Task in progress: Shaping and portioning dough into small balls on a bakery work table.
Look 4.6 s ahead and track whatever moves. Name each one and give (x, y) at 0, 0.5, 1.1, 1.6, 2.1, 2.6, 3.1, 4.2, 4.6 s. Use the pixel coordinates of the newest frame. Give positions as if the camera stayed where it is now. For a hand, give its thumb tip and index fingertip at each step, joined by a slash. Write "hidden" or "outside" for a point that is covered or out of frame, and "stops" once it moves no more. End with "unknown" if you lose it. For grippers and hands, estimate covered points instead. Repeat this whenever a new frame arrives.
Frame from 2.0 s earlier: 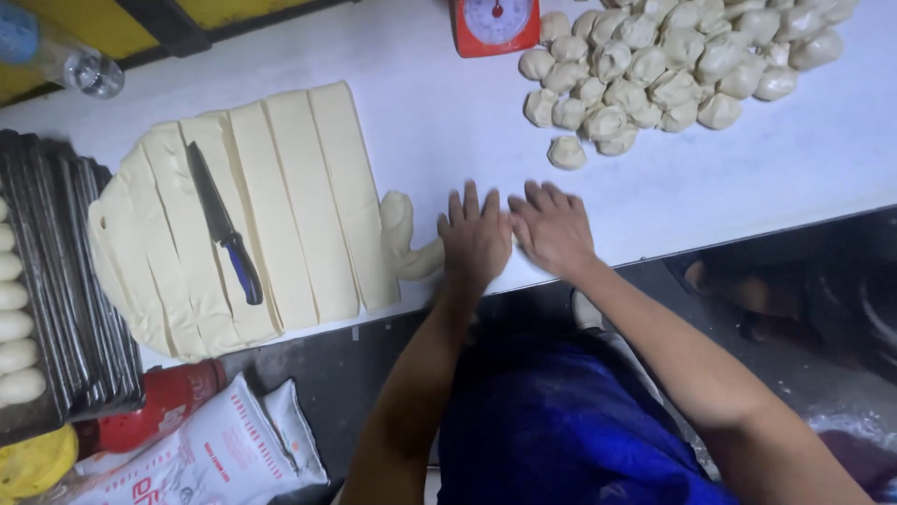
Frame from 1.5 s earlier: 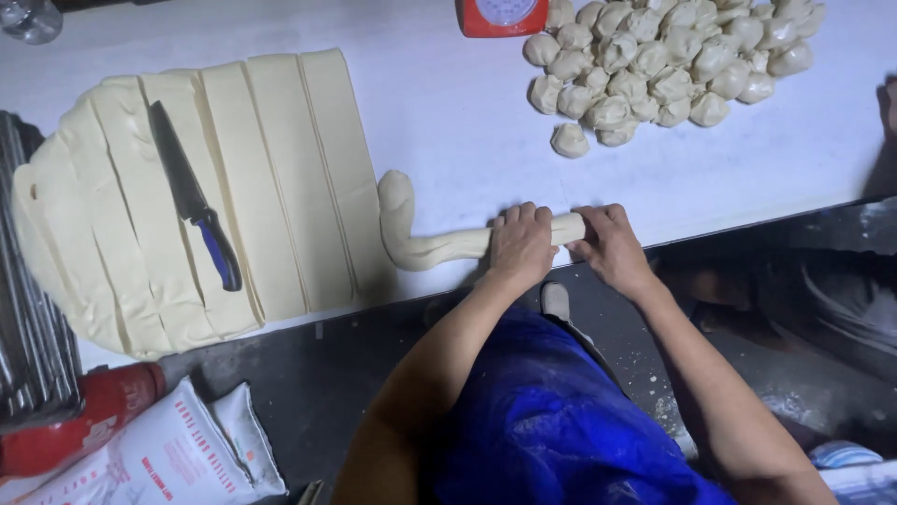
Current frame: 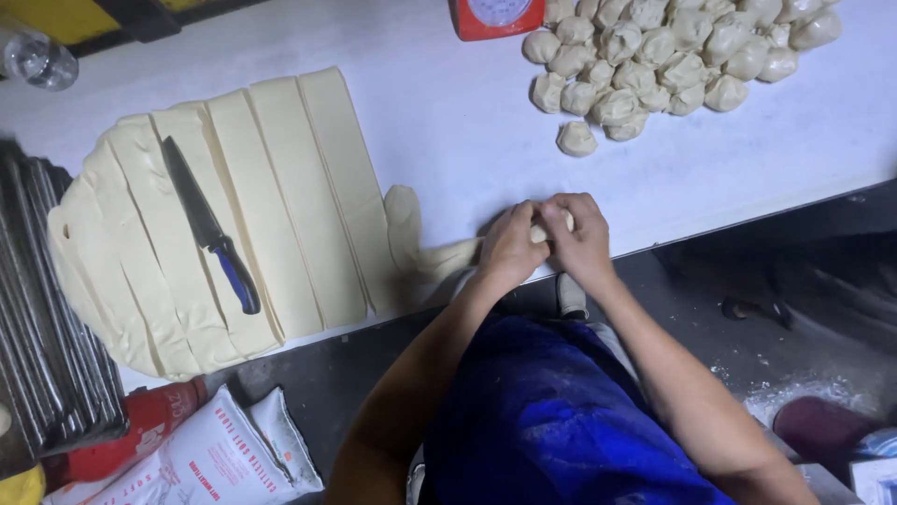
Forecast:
rolled dough rope: (460, 255) (468, 251) (461, 251) (444, 258) (441, 258) (426, 261) (425, 256) (465, 235) (489, 230)
small dough ball: hidden hidden (650, 151) (680, 161) stops
small dough ball: hidden hidden hidden hidden (608, 162) (624, 154) stops
small dough ball: hidden hidden hidden hidden hidden hidden (573, 159) (610, 154) (610, 154)
left hand: (544, 241)/(539, 214) (581, 231)/(569, 221) (537, 245)/(526, 217) (545, 245)/(534, 224) (505, 253)/(489, 223) (516, 251)/(506, 223) (477, 259)/(464, 231) (505, 296)/(515, 216) (509, 253)/(488, 221)
right hand: (547, 205)/(546, 205) (578, 193)/(574, 207) (647, 174)/(641, 165) (535, 208)/(537, 212) (627, 180)/(628, 168) (510, 212)/(510, 222) (588, 188)/(583, 180) (601, 223)/(632, 183) (540, 241)/(538, 208)

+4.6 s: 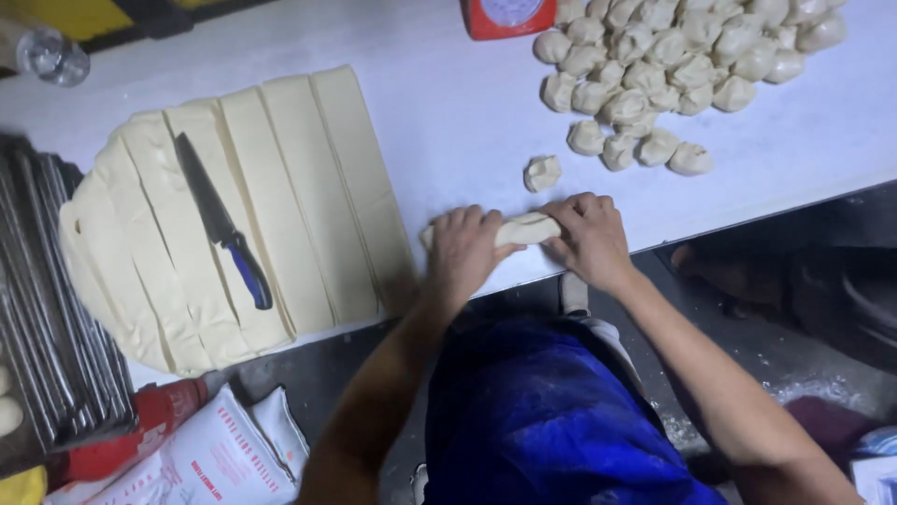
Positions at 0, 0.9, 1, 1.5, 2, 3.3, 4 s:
rolled dough rope: (498, 231) (506, 239) (506, 241) (491, 250) (484, 244) (489, 229) (458, 220)
small dough ball: hidden hidden hidden hidden (575, 291) (590, 126) (589, 125)
left hand: (518, 253)/(497, 223) (554, 248)/(542, 216) (551, 251)/(540, 226) (554, 243)/(548, 223) (585, 224)/(547, 190) (505, 240)/(495, 219) (501, 205)/(487, 192)
right hand: (549, 241)/(545, 209) (565, 245)/(587, 213) (570, 243)/(581, 216) (559, 208)/(553, 218) (573, 346)/(542, 323) (580, 170)/(581, 163) (505, 268)/(492, 269)

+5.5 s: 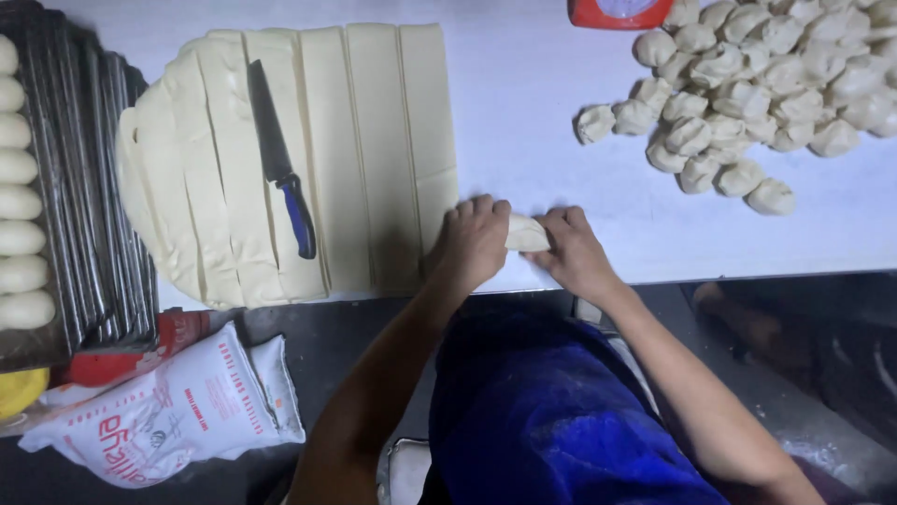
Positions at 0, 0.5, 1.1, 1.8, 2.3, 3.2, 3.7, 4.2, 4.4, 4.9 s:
rolled dough rope: (510, 233) (569, 233) (554, 198) (544, 229) (563, 215) (567, 215) (578, 175) (645, 130) (671, 138) (646, 185)
small dough ball: (769, 198) (769, 198) (769, 198) (769, 198) (769, 198) (769, 198) (769, 198) (769, 198) (769, 198) (777, 169)
small dough ball: hidden hidden (594, 219) (641, 153) stops
small dough ball: hidden hidden hidden hidden hidden hidden (609, 199) (671, 148) (691, 164) hidden
left hand: (498, 248)/(499, 217) (573, 250)/(576, 211) (580, 191)/(558, 164) (539, 239)/(545, 208) (548, 230)/(555, 198) (565, 234)/(564, 206) (584, 173)/(577, 179) (630, 160)/(656, 105) (678, 159)/(686, 113) (679, 192)/(650, 186)
right hand: (526, 257)/(531, 222) (589, 207)/(579, 215) (597, 236)/(604, 202) (563, 196)/(545, 207) (599, 184)/(562, 189) (575, 192)/(567, 197) (605, 177)/(595, 188) (630, 166)/(656, 132) (669, 174)/(696, 139) (740, 196)/(772, 161)

